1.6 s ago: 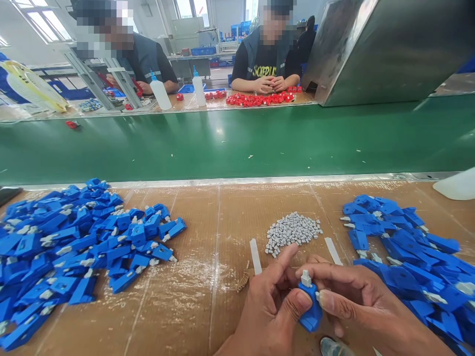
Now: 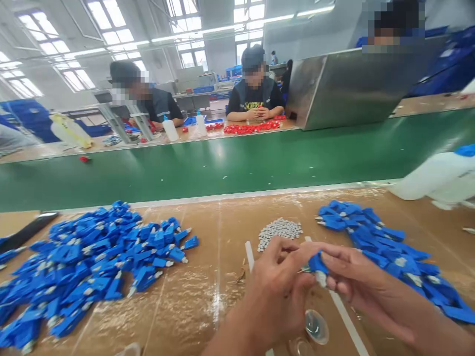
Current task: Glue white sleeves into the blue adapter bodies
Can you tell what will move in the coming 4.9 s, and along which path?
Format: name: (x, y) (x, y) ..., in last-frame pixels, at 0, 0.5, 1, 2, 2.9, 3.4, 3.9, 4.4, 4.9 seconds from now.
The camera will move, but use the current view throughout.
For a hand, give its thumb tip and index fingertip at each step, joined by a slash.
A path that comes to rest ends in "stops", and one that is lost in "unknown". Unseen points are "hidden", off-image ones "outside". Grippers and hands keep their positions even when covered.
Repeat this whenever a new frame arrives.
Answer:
blue adapter body with white tip: (318, 265) (289, 258) (274, 255) (291, 269) (289, 269) (287, 267) (288, 270) stops
wooden glue stick: (315, 324) (315, 324) (319, 320) (304, 258) (309, 264) (316, 323) stops
left hand: (310, 274)/(325, 245) (284, 249)/(295, 258) (275, 242)/(280, 244) (289, 255)/(299, 265) (288, 256)/(299, 266) (288, 254)/(295, 260) (287, 255)/(296, 265) (288, 256)/(297, 266) (283, 256)/(294, 262)
right hand: (320, 253)/(312, 258) (308, 271)/(315, 294) (309, 303)/(321, 323) (308, 250)/(307, 259) (320, 257)/(317, 263) (329, 258)/(327, 263) (311, 229)/(305, 235) unknown

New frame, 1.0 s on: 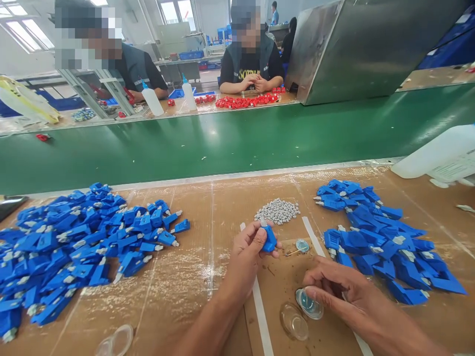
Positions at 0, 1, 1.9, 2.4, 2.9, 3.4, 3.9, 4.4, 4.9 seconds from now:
blue adapter body with white tip: (268, 238) (284, 251) (283, 252) (280, 249) (282, 252) stops
wooden glue stick: (310, 296) (299, 240) (304, 246) (308, 300) stops
small white sleeve: hidden hidden hidden hidden hidden hidden (301, 236) (299, 239) (306, 227)
left hand: (270, 225)/(274, 226) (284, 238)/(292, 246) (283, 239)/(293, 247) (283, 237)/(289, 242) (281, 238)/(290, 246) (283, 239)/(290, 247) (277, 239)/(288, 243) (276, 242)/(291, 246) (274, 242)/(286, 244)
right hand: (301, 282)/(311, 298) (305, 232)/(302, 241) (317, 239)/(314, 245) (324, 239)/(321, 243) (304, 210)/(297, 216) unknown

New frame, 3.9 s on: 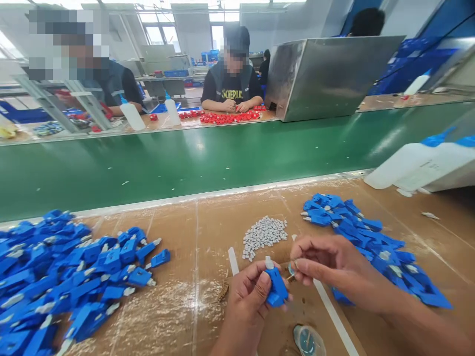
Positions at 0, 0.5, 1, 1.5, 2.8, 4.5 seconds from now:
small white sleeve: (293, 265) (291, 270) (298, 253) hidden (278, 277) hidden
left hand: (269, 271)/(280, 272) (268, 276)/(284, 276) (265, 274)/(279, 273) (260, 274)/(273, 269) (269, 278)/(281, 281) (293, 295)/(289, 278)
right hand: (290, 258)/(295, 270) (289, 268)/(290, 274) (299, 247)/(293, 265) unknown

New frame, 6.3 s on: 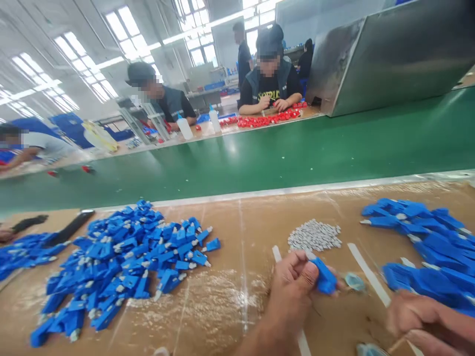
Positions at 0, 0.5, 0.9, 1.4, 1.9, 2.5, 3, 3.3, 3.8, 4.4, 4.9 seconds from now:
blue adapter body with white tip: (324, 275) (316, 271) (319, 273) (321, 273) (320, 273) (296, 254) (293, 253) (292, 251) (303, 262) (315, 272) (316, 273)
wooden glue stick: (353, 301) (336, 258) (327, 255) (329, 258) (346, 298) (370, 354) stops
small white sleeve: hidden hidden hidden hidden hidden hidden hidden (321, 243) (345, 249) (324, 261) (318, 261)
left hand: (314, 262)/(313, 266) (309, 257)/(317, 264) (312, 258)/(319, 265) (314, 259)/(321, 266) (318, 259)/(320, 266) (298, 245)/(296, 248) (293, 243)/(294, 248) (295, 244)/(293, 247) (301, 249)/(302, 253) (304, 258)/(312, 266) (308, 260)/(311, 266)

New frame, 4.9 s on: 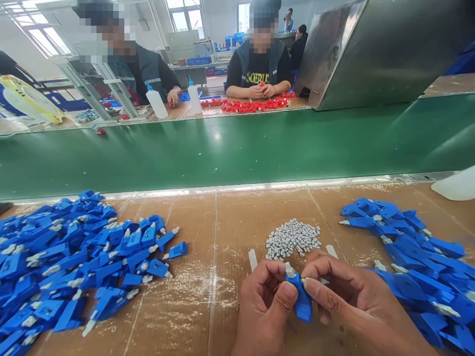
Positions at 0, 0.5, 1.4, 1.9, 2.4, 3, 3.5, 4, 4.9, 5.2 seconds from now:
blue adapter body with white tip: (300, 296) (308, 311) (315, 330) (145, 240) hidden hidden hidden hidden hidden hidden
blue adapter body with white tip: hidden hidden (368, 233) (364, 223) (372, 292) (317, 317) (308, 313) (322, 321) (316, 307) (316, 309)
wooden glue stick: outside outside outside outside outside outside outside outside (327, 289) (327, 294)
small white sleeve: (303, 281) (315, 297) hidden hidden hidden hidden hidden hidden hidden hidden
left hand: (293, 282)/(293, 283) (303, 296)/(301, 297) (319, 319)/(309, 318) (149, 237)/(145, 230) (366, 297)/(326, 250) (320, 289)/(299, 268) (311, 288)/(293, 273) (313, 287)/(313, 288) (312, 283)/(322, 297) (311, 284)/(323, 302)
right hand: (300, 281)/(306, 301) (315, 296)/(291, 281) (323, 311)/(287, 299) (366, 223)/(352, 219) (348, 282)/(335, 258) outside outside (392, 354)/outside (341, 287)/(328, 292) (337, 289)/(327, 300)

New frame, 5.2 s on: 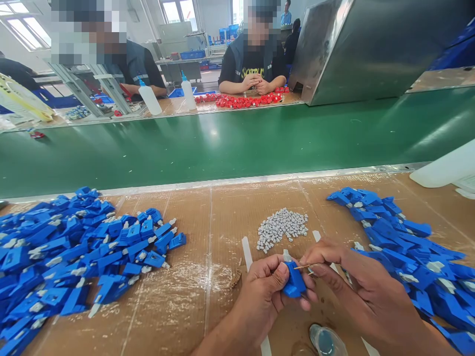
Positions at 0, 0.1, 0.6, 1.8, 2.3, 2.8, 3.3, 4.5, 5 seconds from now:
blue adapter body with white tip: (293, 278) (293, 279) (291, 283) (269, 270) (275, 272) (276, 269) (274, 269) stops
wooden glue stick: (304, 266) (304, 265) (349, 346) (320, 343) hidden hidden hidden hidden hidden
small white sleeve: hidden hidden hidden (285, 234) (308, 264) (297, 266) (294, 264) (286, 261) (284, 260)
left hand: (293, 261)/(305, 276) (294, 262)/(305, 276) (290, 264)/(299, 271) (272, 255)/(281, 259) (272, 254)/(287, 266) (274, 253)/(287, 261) (273, 255)/(288, 260) stops
right hand: (313, 262)/(305, 272) (313, 263)/(306, 274) (365, 345)/(355, 348) (289, 233)/(293, 246) (305, 261)/(307, 270) (292, 263)/(297, 278) (290, 262)/(293, 274) (283, 259)/(287, 274) (282, 258)/(287, 275)

